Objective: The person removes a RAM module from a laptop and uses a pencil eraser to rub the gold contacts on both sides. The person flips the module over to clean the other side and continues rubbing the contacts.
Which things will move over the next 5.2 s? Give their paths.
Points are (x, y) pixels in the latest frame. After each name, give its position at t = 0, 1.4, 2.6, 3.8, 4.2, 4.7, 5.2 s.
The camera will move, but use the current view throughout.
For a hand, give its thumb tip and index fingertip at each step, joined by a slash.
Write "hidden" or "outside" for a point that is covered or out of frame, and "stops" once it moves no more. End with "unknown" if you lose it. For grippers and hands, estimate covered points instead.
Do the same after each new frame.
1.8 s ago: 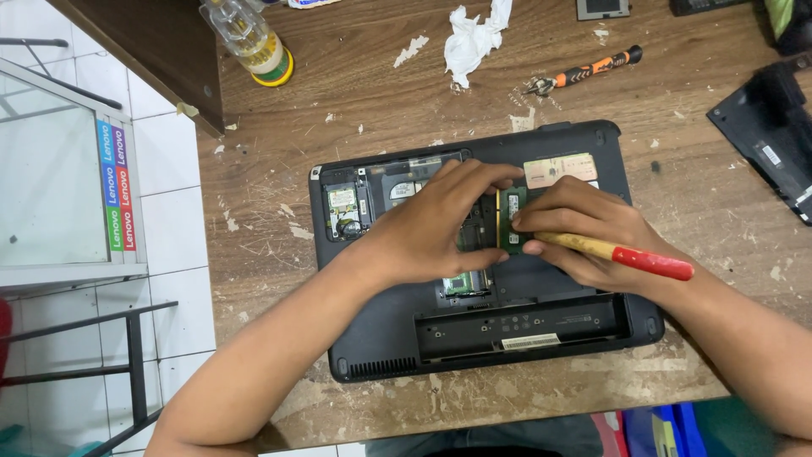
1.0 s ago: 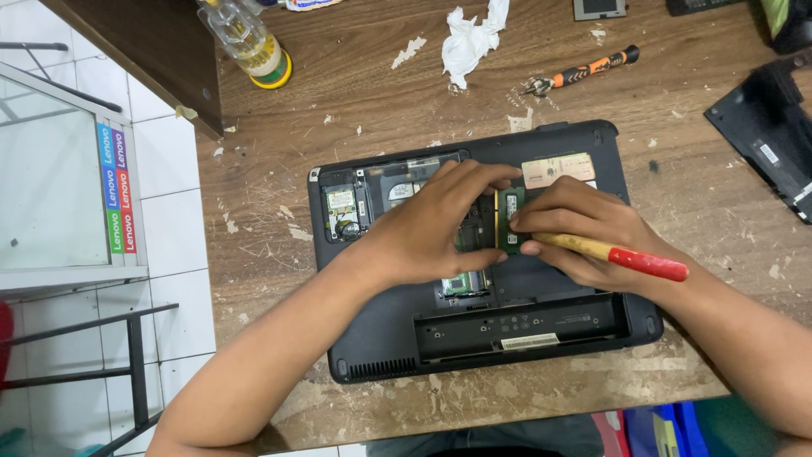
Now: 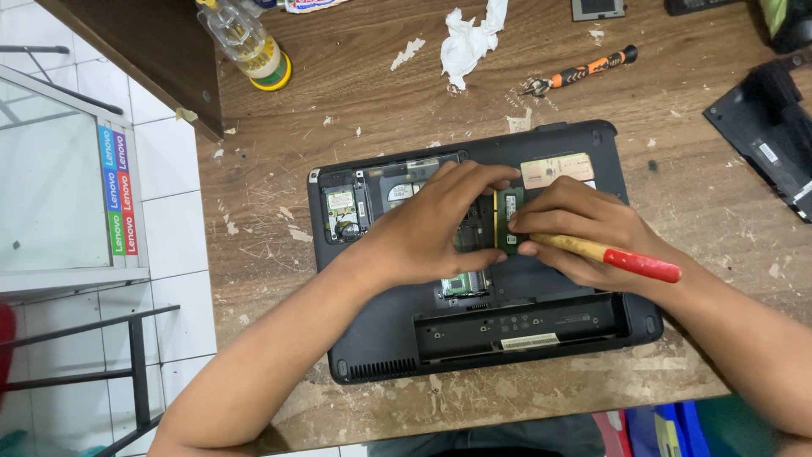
wooden brush with red-tipped handle: (600, 254) (616, 256) (599, 237) (590, 232) (592, 236) (605, 201) (596, 207)
right hand: (520, 250)/(516, 232) (524, 255)/(519, 239) (523, 254)/(515, 236) (525, 241)/(516, 223) (523, 234)/(517, 219) (532, 216)/(525, 196) (531, 200)/(527, 184)

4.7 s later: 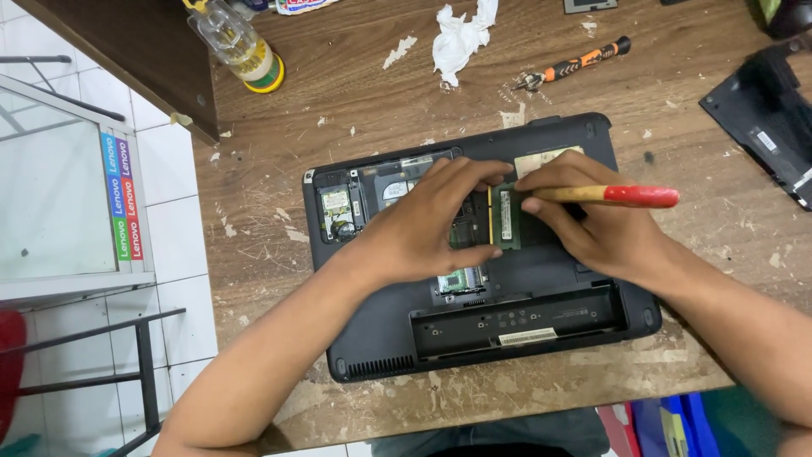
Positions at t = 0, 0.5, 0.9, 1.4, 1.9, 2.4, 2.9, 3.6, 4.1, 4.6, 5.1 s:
green RAM module: (505, 216) (505, 216) (505, 215) (505, 217) (512, 232) (510, 237) (510, 231) stops
wooden brush with red-tipped handle: (599, 194) (590, 200) (586, 236) (594, 202) (593, 205) (583, 223) (578, 223) (578, 234) (590, 235) (575, 209) (585, 208)
left hand: (501, 258)/(510, 173) (501, 257)/(510, 174) (500, 259)/(510, 173) (502, 259)/(510, 174) (501, 263)/(513, 180) (498, 248)/(510, 207) (494, 247)/(496, 214) (495, 251)/(491, 217) (497, 249)/(491, 217) (495, 249)/(487, 221) (495, 250)/(485, 222)
right hand: (526, 211)/(519, 191) (525, 194)/(520, 178) (515, 252)/(514, 246) (524, 194)/(520, 181) (522, 206)/(516, 191) (521, 243)/(525, 239) (522, 236)/(524, 240) (519, 245)/(519, 248) (521, 240)/(520, 242) (526, 219)/(528, 226) (529, 218)/(527, 217)

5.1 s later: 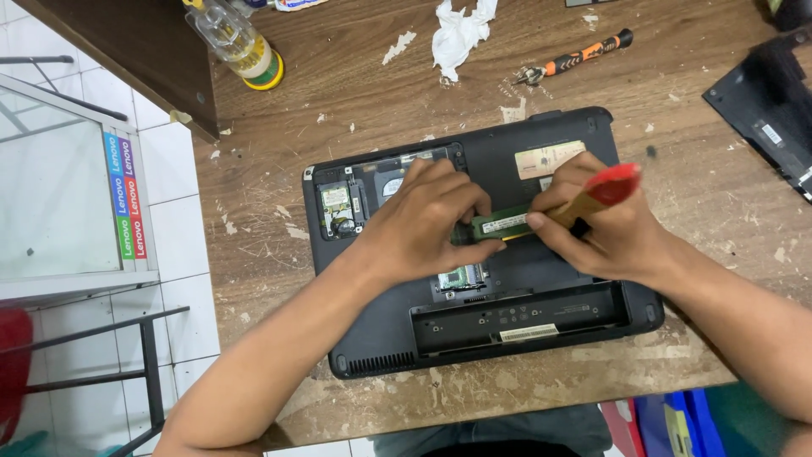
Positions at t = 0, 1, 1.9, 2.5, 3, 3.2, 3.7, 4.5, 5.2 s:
wooden brush with red-tipped handle: (585, 203) (571, 191) (567, 191) (553, 198) (548, 199) stops
right hand: (528, 213)/(526, 213) (527, 205)/(541, 219) (520, 208)/(528, 214) (523, 220)/(539, 229) stops

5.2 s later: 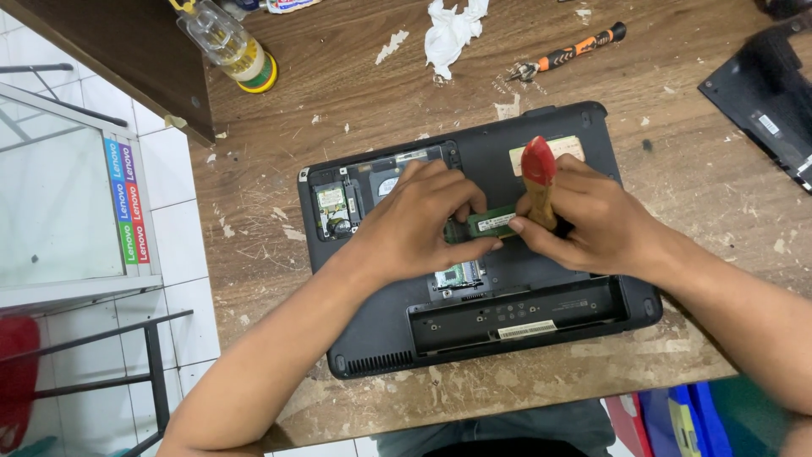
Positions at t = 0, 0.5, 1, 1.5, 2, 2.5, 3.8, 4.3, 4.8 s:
wooden brush with red-tipped handle: (538, 193) (538, 193) (566, 211) (589, 177) (590, 193) (585, 219) (570, 196) stops
right hand: (510, 217)/(535, 228) (510, 217)/(539, 229) (512, 226)/(523, 231) (522, 197)/(526, 193) (520, 209)/(523, 194) (514, 229)/(515, 213) (515, 201)/(515, 192) stops

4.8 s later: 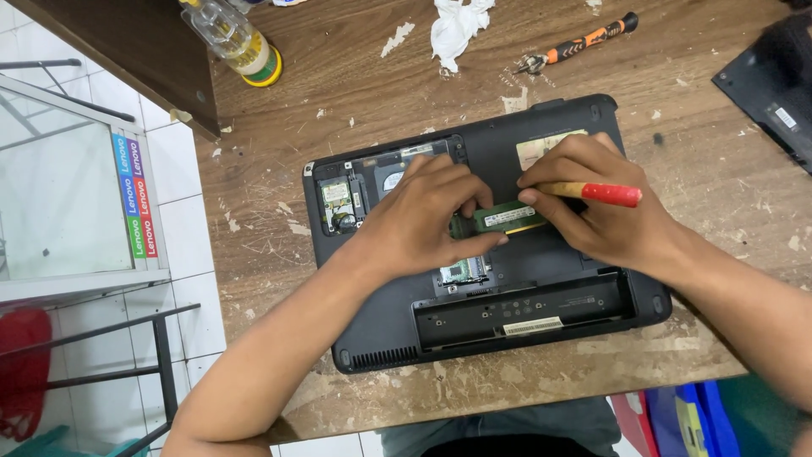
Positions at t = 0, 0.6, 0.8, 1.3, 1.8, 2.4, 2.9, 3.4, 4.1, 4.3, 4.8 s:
wooden brush with red-tipped handle: (580, 190) (580, 192) (580, 192) (580, 192) (581, 193) (588, 196) (602, 190) (607, 220) (582, 180) (598, 217) (590, 176)
right hand: (522, 197)/(523, 187) (522, 197)/(522, 188) (522, 196)/(522, 187) (522, 198)/(523, 188) (522, 198)/(522, 187) (523, 199)/(524, 188) (529, 204)/(526, 187) (523, 224)/(521, 211) (526, 193)/(528, 183) (523, 222)/(521, 209) (530, 193)/(531, 186)

